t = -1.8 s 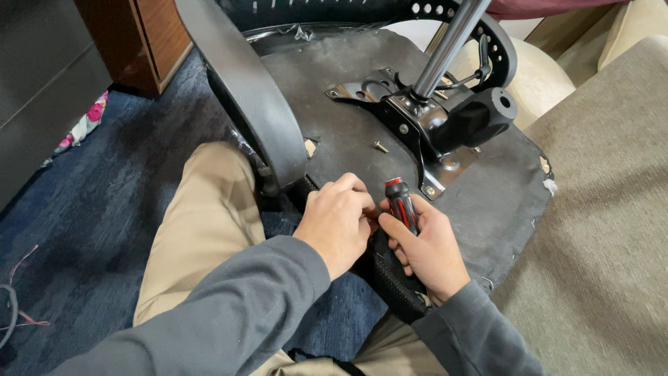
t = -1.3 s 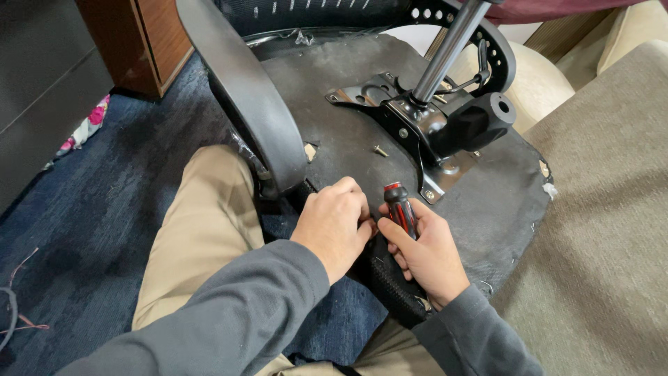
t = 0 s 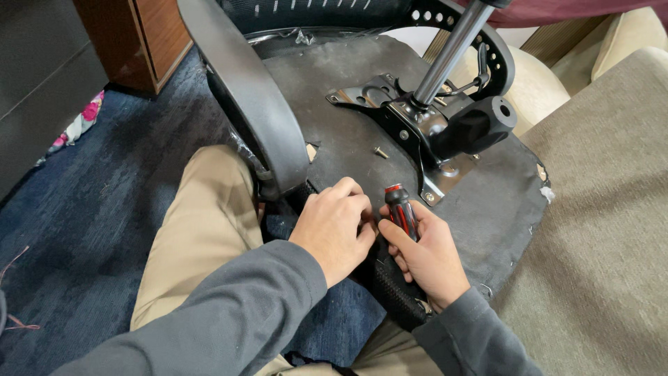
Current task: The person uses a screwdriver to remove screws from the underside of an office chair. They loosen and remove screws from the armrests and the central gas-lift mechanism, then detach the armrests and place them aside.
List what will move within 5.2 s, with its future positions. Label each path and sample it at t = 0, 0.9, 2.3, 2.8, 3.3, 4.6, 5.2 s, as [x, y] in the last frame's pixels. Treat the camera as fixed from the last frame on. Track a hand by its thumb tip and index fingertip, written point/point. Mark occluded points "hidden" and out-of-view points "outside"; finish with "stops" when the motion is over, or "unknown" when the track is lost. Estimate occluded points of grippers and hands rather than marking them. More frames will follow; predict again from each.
red and black screwdriver: [403, 219] [402, 219] [490, 189] [473, 204] [468, 205] [457, 186] [458, 185]
right hand: [382, 224]/[380, 214] [382, 225]/[378, 215] [513, 165]/[494, 176] [482, 185]/[474, 190] [480, 187]/[472, 194] [440, 181]/[452, 164] [444, 197]/[446, 171]

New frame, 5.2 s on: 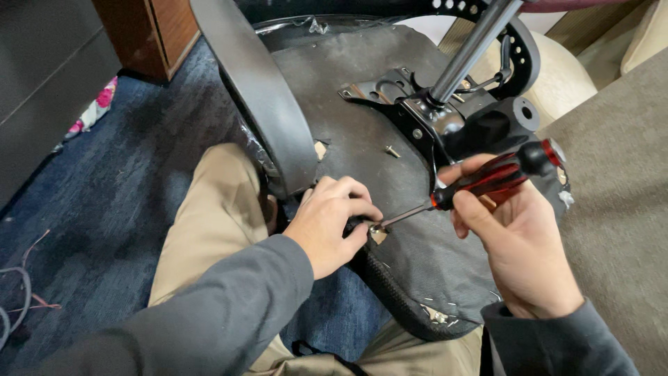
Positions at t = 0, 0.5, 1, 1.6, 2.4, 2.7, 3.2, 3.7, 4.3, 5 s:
red and black screwdriver: [472, 186] [475, 204] [483, 219] [471, 203] [460, 189] [467, 191] [473, 215] [466, 203] [463, 205] [466, 200]
left hand: [365, 229]/[376, 220] [364, 229]/[371, 225] [364, 226]/[371, 225] [364, 225]/[371, 225] [374, 237]/[379, 224] [380, 232]/[380, 222] [376, 234]/[380, 228] [359, 227]/[368, 224] stops
right hand: [457, 198]/[459, 171] [453, 196]/[477, 187] [458, 211]/[487, 195] [454, 207]/[472, 176] [408, 203]/[406, 198] [422, 203]/[427, 173] [439, 221]/[445, 200] [430, 215]/[444, 195] [439, 217]/[452, 196] [454, 212]/[462, 181]

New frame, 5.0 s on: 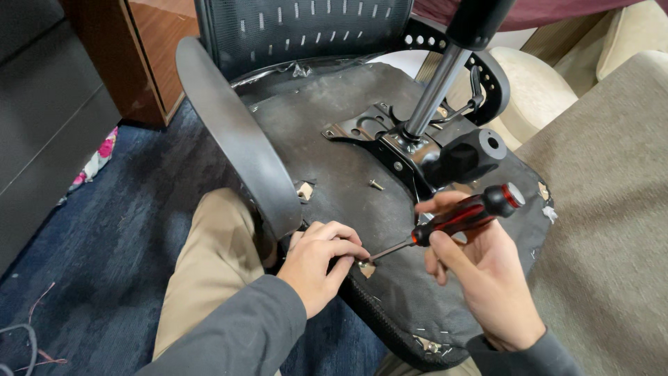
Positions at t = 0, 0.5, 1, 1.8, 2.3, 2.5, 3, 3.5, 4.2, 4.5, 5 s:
right hand: [435, 237]/[440, 206] [431, 234]/[436, 206] [431, 237]/[449, 212] [425, 229]/[438, 202] [427, 232]/[443, 202] [428, 234]/[441, 210] [434, 242]/[459, 210] [421, 230]/[441, 214] [433, 238]/[452, 207] [435, 237]/[452, 216] [426, 229]/[434, 212]

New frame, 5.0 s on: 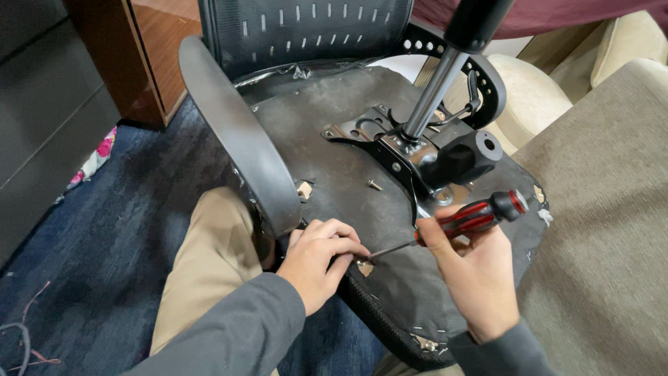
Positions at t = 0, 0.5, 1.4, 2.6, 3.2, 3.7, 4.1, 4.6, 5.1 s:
red and black screwdriver: [449, 227] [443, 221] [434, 222] [443, 229] [442, 237] [438, 226] [443, 235] [446, 228] [449, 236]
right hand: [426, 227]/[435, 211] [428, 232]/[447, 207] [428, 235]/[438, 200] [423, 232]/[440, 219] [430, 250]/[445, 218] [421, 231]/[443, 218] [436, 238]/[452, 213] [434, 226]/[452, 212] [424, 228]/[442, 212]

